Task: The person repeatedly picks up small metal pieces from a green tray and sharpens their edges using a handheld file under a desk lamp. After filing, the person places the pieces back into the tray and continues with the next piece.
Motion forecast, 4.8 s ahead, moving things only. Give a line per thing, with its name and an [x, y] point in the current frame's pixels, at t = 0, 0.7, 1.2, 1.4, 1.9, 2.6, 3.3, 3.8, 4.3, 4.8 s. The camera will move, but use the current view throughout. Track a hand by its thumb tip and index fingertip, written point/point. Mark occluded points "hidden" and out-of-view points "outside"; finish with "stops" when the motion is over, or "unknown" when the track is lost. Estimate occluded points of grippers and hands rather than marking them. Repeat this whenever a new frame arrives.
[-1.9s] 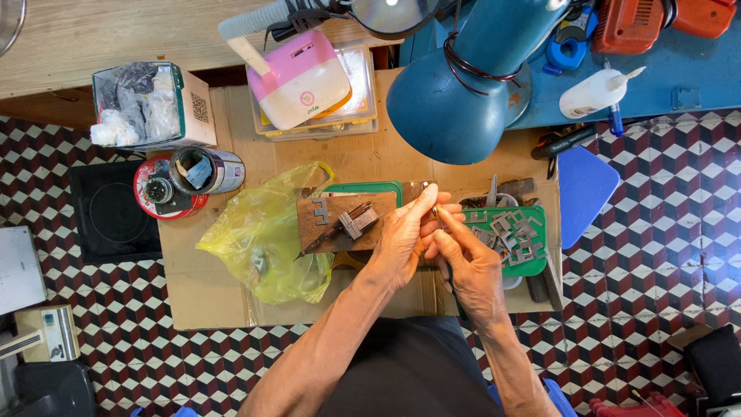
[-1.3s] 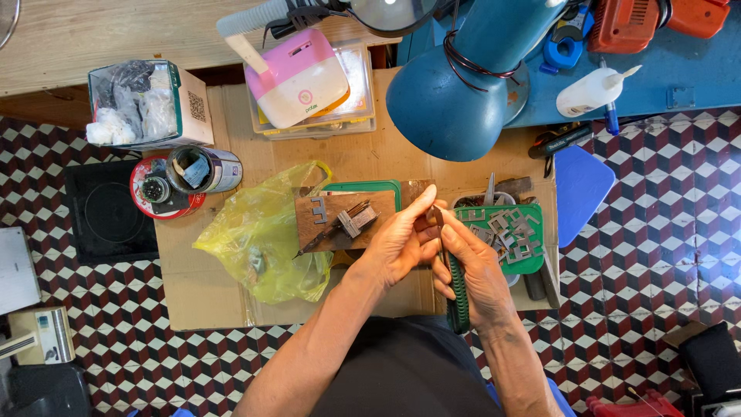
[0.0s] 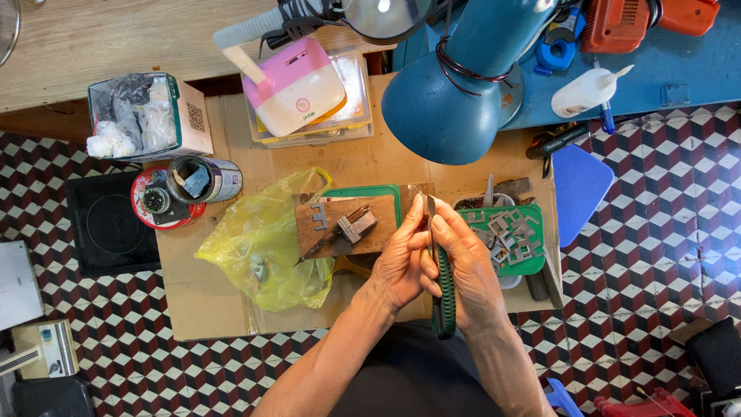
green utility knife: [441, 269] [445, 269] [443, 266] [444, 266] [448, 259] [445, 258] [447, 259] [448, 259] [441, 255] [454, 240]
small E-shaped metal piece: [423, 204] [419, 208] [418, 207] [418, 205] [417, 197] [415, 196] [415, 197] [420, 198] [424, 198] [417, 182]
left hand: [413, 199]/[432, 213] [415, 203]/[436, 210] [414, 206]/[433, 214] [416, 205]/[435, 213] [415, 197]/[434, 207] [418, 196]/[433, 213] [417, 200]/[431, 214] [411, 199]/[430, 208] [410, 195]/[429, 201] [425, 192]/[420, 182]
right hand: [444, 222]/[427, 198] [449, 223]/[431, 204] [452, 217]/[426, 209] [455, 217]/[432, 210] [456, 210]/[434, 201] [459, 211]/[436, 211] [457, 213]/[434, 211] [453, 207]/[427, 202] [455, 199]/[427, 199] [456, 205]/[444, 184]

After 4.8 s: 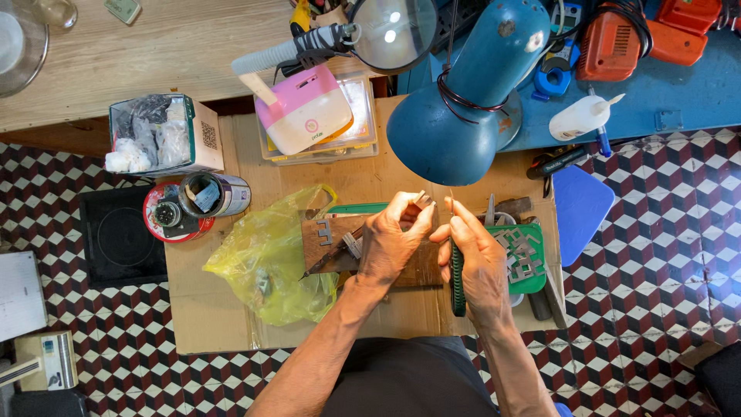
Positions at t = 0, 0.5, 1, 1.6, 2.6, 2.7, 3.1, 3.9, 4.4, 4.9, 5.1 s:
left hand: [429, 209]/[424, 199] [423, 202]/[426, 183] stops
right hand: [459, 223]/[447, 202] [452, 212]/[433, 195] [449, 208]/[430, 186] [448, 209]/[429, 184] [449, 215]/[432, 189] [449, 215]/[432, 189] [448, 216]/[432, 189] [435, 223]/[435, 198] [437, 222]/[438, 200] [437, 220]/[436, 194] [436, 219]/[436, 193]

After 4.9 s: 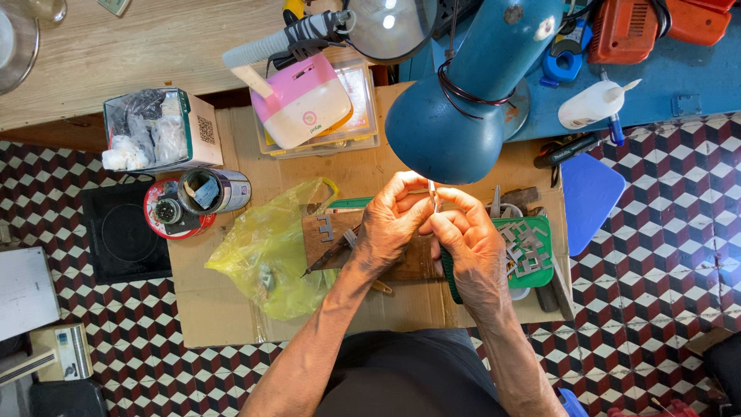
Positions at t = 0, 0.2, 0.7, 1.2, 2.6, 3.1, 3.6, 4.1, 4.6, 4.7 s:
right hand: [438, 220]/[437, 192] [437, 220]/[436, 191] [434, 219]/[433, 189] [434, 219]/[432, 189] [445, 215]/[437, 179] [453, 214]/[443, 183] [454, 216]/[446, 189] [456, 216]/[447, 189] [445, 224]/[450, 192] [442, 227]/[448, 195]

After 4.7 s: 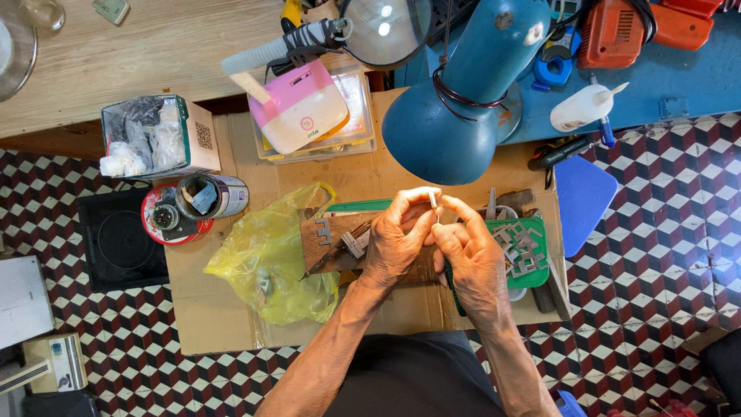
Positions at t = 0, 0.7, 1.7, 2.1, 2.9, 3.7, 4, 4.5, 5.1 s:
green utility knife: [449, 264] [466, 260] [463, 262] [459, 269] [455, 291] [451, 313] [458, 347] [425, 300] [450, 366]
small E-shaped metal piece: [434, 200] [444, 202] [446, 212] [447, 208] [436, 211] [449, 261] [431, 283] [389, 302] [401, 256]
small E-shaped metal piece: hidden hidden hidden hidden hidden hidden hidden [421, 269] [425, 254]
left hand: [435, 213]/[432, 192] [432, 214]/[433, 192] [431, 213]/[445, 215] [432, 213]/[445, 218] [426, 219]/[438, 204] [438, 264]/[445, 245] [417, 283]/[429, 263] [378, 307]/[384, 304] [400, 268]/[396, 262]
right hand: [439, 230]/[445, 199] [469, 224]/[449, 200] [468, 224]/[446, 204] [458, 228]/[447, 201] [443, 239]/[446, 204] [456, 286]/[449, 262] [472, 316]/[455, 294] [429, 272]/[419, 272] [451, 338]/[447, 326]

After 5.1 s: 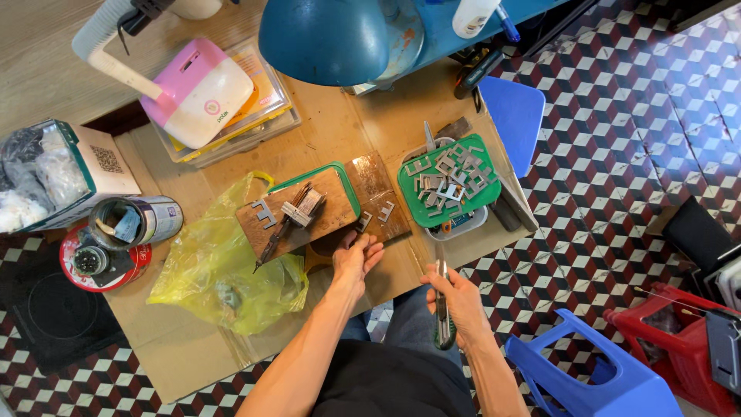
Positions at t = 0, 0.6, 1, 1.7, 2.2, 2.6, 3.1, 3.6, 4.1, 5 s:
green utility knife: [442, 301] [464, 195] [478, 182] [489, 184] [487, 192] [485, 196] [450, 182] [436, 171] [436, 151] [420, 146]
small E-shaped metal piece: hidden hidden [446, 205] [464, 195] [460, 200] [458, 201] [415, 174] [403, 154] [405, 145] [378, 124]
left hand: [366, 233]/[361, 230] [425, 202]/[415, 200] [442, 208]/[436, 213] [460, 203]/[452, 197] [458, 211]/[453, 205] [453, 212]/[447, 206] [425, 180]/[410, 162] [403, 163]/[395, 141] [409, 157]/[395, 131] [383, 136]/[371, 113]
right hand: [433, 273]/[427, 267] [456, 203]/[464, 191] [469, 188]/[471, 185] [474, 198]/[469, 196] [470, 198]/[464, 193] [466, 204]/[462, 198] [430, 188]/[430, 180] [416, 152]/[406, 158] [415, 136]/[406, 141] [391, 124]/[385, 130]

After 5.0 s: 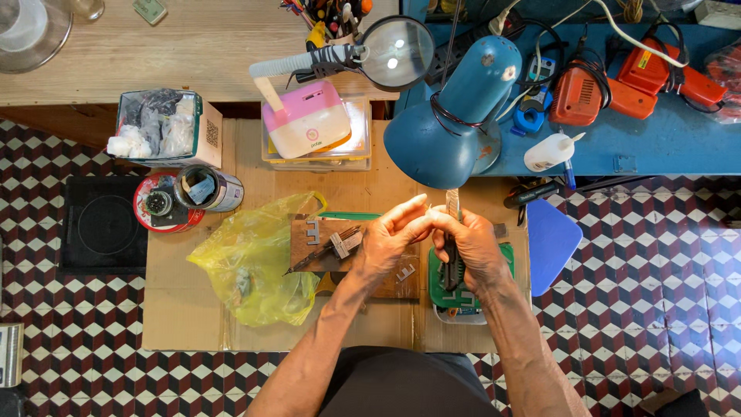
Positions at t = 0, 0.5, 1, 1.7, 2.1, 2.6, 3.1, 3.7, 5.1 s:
green utility knife: [452, 241] [452, 249] [454, 244] [456, 261] [450, 257] [445, 255] [442, 254] [443, 252] [474, 269]
small E-shaped metal piece: [427, 208] [431, 212] [443, 211] [439, 202] [435, 198] [426, 195] [422, 193] [422, 192] [419, 216]
left hand: [426, 220]/[426, 196] [423, 213]/[426, 201] [433, 214]/[438, 208] [431, 206]/[438, 199] [425, 203]/[431, 196] [417, 202]/[423, 195] [416, 202]/[421, 191] [417, 201]/[424, 191] [410, 227]/[417, 218]
right hand: [436, 215]/[430, 215] [446, 228]/[437, 210] [448, 228]/[441, 203] [463, 224]/[441, 196] [458, 220]/[437, 193] [451, 220]/[429, 194] [447, 221]/[428, 192] [448, 218]/[427, 192] [480, 231]/[457, 211]

